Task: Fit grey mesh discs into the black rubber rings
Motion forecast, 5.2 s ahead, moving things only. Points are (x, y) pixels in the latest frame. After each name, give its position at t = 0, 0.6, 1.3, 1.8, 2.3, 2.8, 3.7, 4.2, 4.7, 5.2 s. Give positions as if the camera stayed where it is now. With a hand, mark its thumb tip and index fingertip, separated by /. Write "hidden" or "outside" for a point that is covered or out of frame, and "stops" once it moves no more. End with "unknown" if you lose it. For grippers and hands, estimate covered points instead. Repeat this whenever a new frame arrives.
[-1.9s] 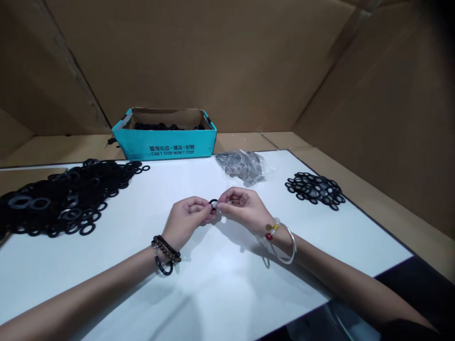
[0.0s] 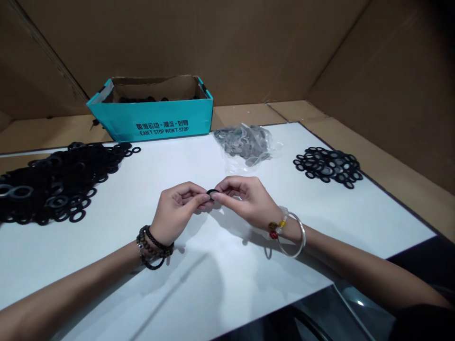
right hand: (212, 195)/(215, 198) (210, 193)/(215, 197) (213, 196)/(215, 198) (213, 196)/(215, 198) (211, 199)/(217, 202) (212, 197)/(219, 204) (213, 199)/(221, 207) (214, 200)/(223, 209) (215, 187)/(221, 198) (221, 200)/(199, 192)

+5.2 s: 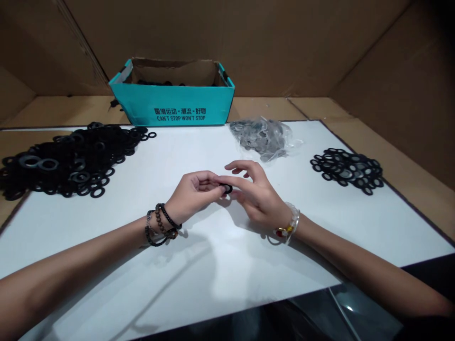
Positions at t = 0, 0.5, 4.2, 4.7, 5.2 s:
bunch of black rings with mesh: hidden hidden (389, 153) (382, 141) (280, 155)
right hand: (236, 191)/(216, 180) (227, 192)/(231, 185) (379, 153)/(387, 150) (374, 138)/(381, 138) (282, 145)/(271, 154)

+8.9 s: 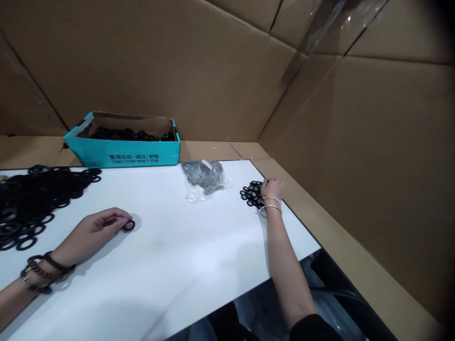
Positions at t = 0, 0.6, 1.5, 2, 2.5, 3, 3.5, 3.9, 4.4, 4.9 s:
black rubber ring: (129, 225) (128, 213) (137, 230) (146, 240) (146, 243) (147, 243) (148, 244) (147, 245) (148, 243) (146, 246)
left hand: (130, 220)/(130, 221) (127, 216)/(121, 202) (138, 232)/(133, 220) (145, 244)/(143, 231) (145, 246)/(146, 246) (143, 244)/(144, 244) (148, 246)/(146, 245) (148, 246)/(148, 249) (148, 243)/(146, 244) (149, 247)/(146, 247)
right hand: (265, 180)/(266, 183) (203, 187)/(203, 187) (199, 187)/(198, 187) (147, 242)/(154, 230) (144, 243)/(150, 242) (149, 246)/(150, 247) (141, 254)/(153, 251) (146, 248)/(155, 253) (147, 248)/(157, 253) (148, 251)/(156, 261)

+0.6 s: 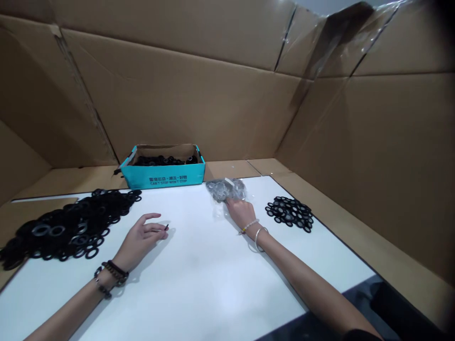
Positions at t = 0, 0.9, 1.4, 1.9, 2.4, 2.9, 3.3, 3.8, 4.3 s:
black rubber ring: (166, 227) (176, 243) (184, 253) (184, 256) (186, 255) (187, 257) stops
left hand: (167, 230)/(160, 218) (179, 244)/(172, 234) (184, 256)/(180, 245) (185, 259)/(184, 259) (183, 257)/(183, 257) (187, 258)/(185, 258) (187, 259)/(187, 263) (187, 257)/(184, 257) (188, 260)/(185, 260)
right hand: (228, 204)/(227, 204) (225, 204)/(224, 204) (186, 254)/(190, 245) (184, 255)/(187, 256) (189, 258)/(189, 260) (183, 265)/(191, 265) (187, 260)/(194, 266) (187, 260)/(195, 267) (187, 264)/(194, 275)

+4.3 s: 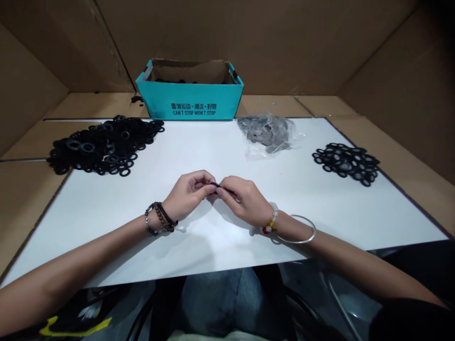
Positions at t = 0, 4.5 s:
black rubber ring: (215, 187) (231, 173)
left hand: (219, 188)/(215, 188) (190, 166)/(192, 162)
right hand: (218, 191)/(225, 202) (241, 169)/(232, 183)

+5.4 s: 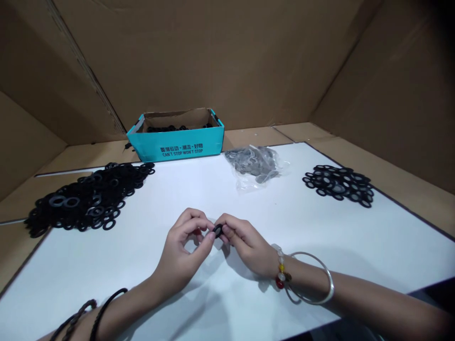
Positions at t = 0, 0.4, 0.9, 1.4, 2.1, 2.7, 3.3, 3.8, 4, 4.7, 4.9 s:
black rubber ring: (218, 230) (217, 229) (214, 232) (215, 236) (311, 160) (324, 174) (340, 190) stops
grey mesh disc: (218, 230) (217, 229) (215, 229) (217, 232) hidden hidden (340, 190) stops
black rubber ring: hidden hidden hidden hidden hidden hidden (217, 216) (223, 231) (222, 228) (216, 222) (217, 222)
grey mesh disc: hidden hidden hidden hidden hidden hidden hidden hidden (257, 168) (225, 217) (230, 213)
left hand: (212, 232)/(216, 233) (212, 233)/(217, 232) (213, 229)/(212, 233) (217, 234)/(216, 238) (154, 180)/(152, 176) (125, 171)/(120, 169) (220, 222)/(217, 214) (227, 235)/(222, 231) (225, 233)/(219, 229) (220, 227)/(213, 224) (220, 227)/(214, 224)
right hand: (222, 225)/(219, 240) (225, 225)/(220, 236) (225, 233)/(208, 225) (222, 242)/(208, 229) (308, 163)/(310, 159) (316, 162)/(324, 156) (257, 175)/(255, 175) (259, 172)/(257, 175) (255, 170)/(254, 174) (226, 217)/(233, 225) (230, 213)/(234, 220)

